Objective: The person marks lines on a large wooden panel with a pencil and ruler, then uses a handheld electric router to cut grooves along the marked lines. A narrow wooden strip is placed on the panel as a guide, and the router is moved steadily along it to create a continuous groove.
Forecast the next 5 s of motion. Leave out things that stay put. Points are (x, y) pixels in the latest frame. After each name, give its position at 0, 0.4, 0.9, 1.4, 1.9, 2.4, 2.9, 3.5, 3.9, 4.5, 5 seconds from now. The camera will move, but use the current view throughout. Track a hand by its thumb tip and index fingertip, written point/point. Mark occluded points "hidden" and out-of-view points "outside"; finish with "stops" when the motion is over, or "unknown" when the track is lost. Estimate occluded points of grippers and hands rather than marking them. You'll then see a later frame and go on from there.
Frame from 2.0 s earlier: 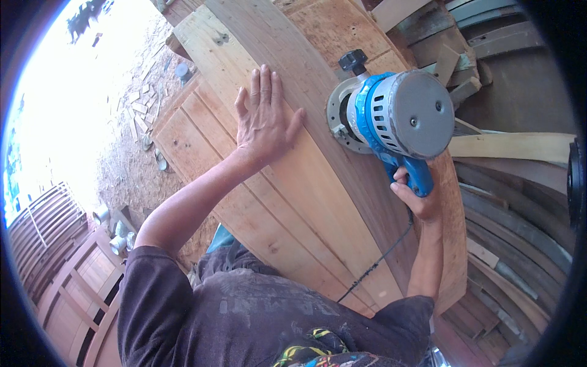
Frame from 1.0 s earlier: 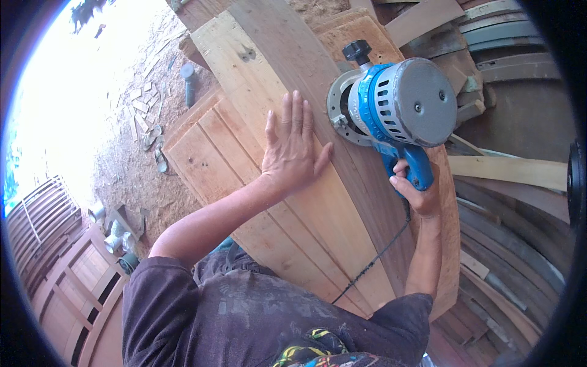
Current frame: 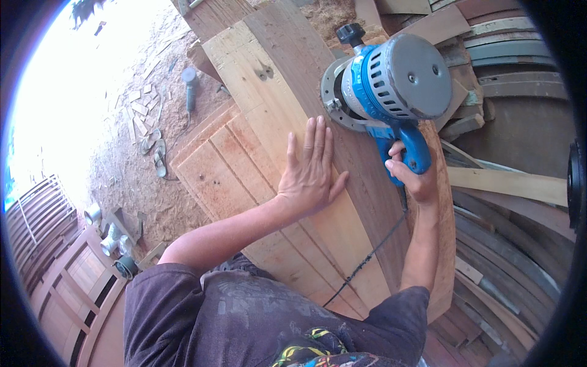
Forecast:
blue and silver electric router: (390, 88) (379, 67) (364, 43) (338, 17) (430, 77) (409, 311) (339, 362) (299, 345) (299, 340) (315, 360) (362, 366)
long pale wooden plank: (336, 225) (336, 225) (336, 225) (336, 225) (336, 225) (336, 225) (336, 225) (388, 312) (407, 294) (393, 256) (390, 278)
long dark wooden plank: (376, 206) (376, 206) (376, 206) (376, 206) (376, 206) (376, 206) (376, 206) (406, 302) (425, 283) (417, 241) (411, 266)
left hand: (345, 175)/(325, 129) (346, 176)/(327, 131) (346, 176)/(327, 131) (348, 176)/(329, 130) (344, 172)/(325, 127) (322, 132)/(304, 88) (363, 229)/(386, 205) (373, 296)/(390, 298) (395, 284)/(412, 282) (412, 242)/(429, 224) (405, 292)/(423, 284)
right hand: (390, 162)/(393, 155) (383, 145)/(385, 136) (371, 121)/(374, 112) (352, 74)/(353, 63) (394, 138)/(400, 124) (370, 317)/(376, 313) (322, 356)/(324, 355) (294, 342)/(292, 340) (293, 338)/(291, 335) (308, 357)/(307, 355) (355, 363)/(354, 362)

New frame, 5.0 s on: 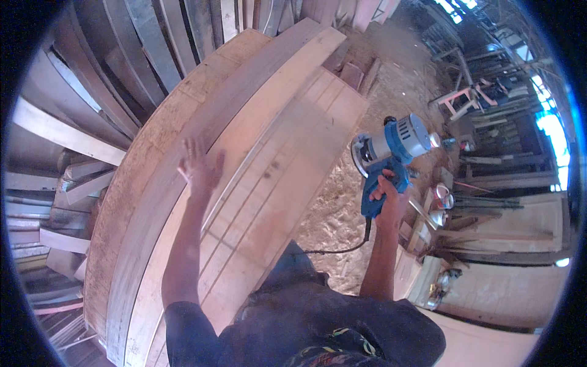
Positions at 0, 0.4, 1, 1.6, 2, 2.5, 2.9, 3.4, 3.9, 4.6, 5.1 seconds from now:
blue and silver electric router: (393, 151) (369, 55) (349, 39) (344, 38) (336, 46) (322, 57) (319, 66) (314, 69) (315, 69) (286, 107) (270, 129)
black power cord: (341, 251) (341, 251) (341, 251) (341, 251) (341, 251) (341, 251) (341, 251) (329, 157) (273, 212) (234, 261) (220, 281)
left hand: (218, 152)/(193, 135) (230, 149)/(204, 132) (230, 154)/(204, 135) (235, 151)/(208, 132) (236, 149)/(210, 130) (229, 153)/(203, 134) (246, 224)/(245, 209) (347, 170)/(347, 160) (289, 276)/(288, 274) (220, 348)/(222, 342) (212, 363)/(212, 358)
right hand: (382, 177)/(385, 172) (362, 76)/(365, 74) (337, 56)/(341, 57) (324, 52)/(328, 53) (310, 62)/(316, 63) (295, 75)/(300, 76) (294, 82)/(298, 81) (286, 90)/(294, 83) (285, 86)/(292, 84) (256, 124)/(263, 122) (240, 151)/(248, 147)

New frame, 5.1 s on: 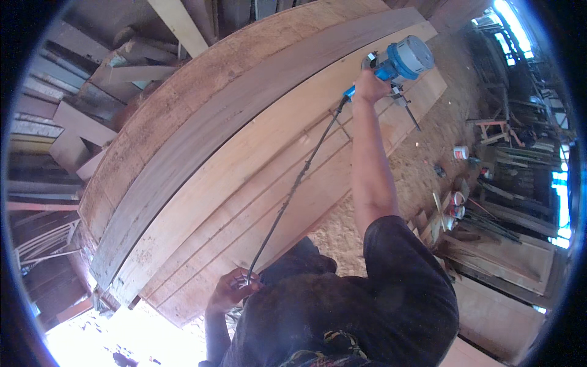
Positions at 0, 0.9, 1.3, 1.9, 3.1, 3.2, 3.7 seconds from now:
blue and silver electric router: (399, 62) (360, 85) (342, 106) (291, 146) (201, 226) (204, 228) (186, 251)
black power cord: (297, 182) (245, 228) (234, 250) (211, 257) (183, 267) (185, 267) (173, 275)
left hand: (256, 285)/(255, 279) (208, 335)/(205, 335) (186, 342)/(185, 341) (173, 342)/(171, 342) (162, 335)/(162, 335) (162, 335)/(162, 335) (156, 333)/(157, 330)
right hand: (367, 67)/(371, 69) (316, 92)/(330, 88) (302, 108)/(310, 108) (246, 152)/(262, 145) (178, 226)/(187, 221) (178, 226)/(186, 222) (161, 248)/(163, 246)

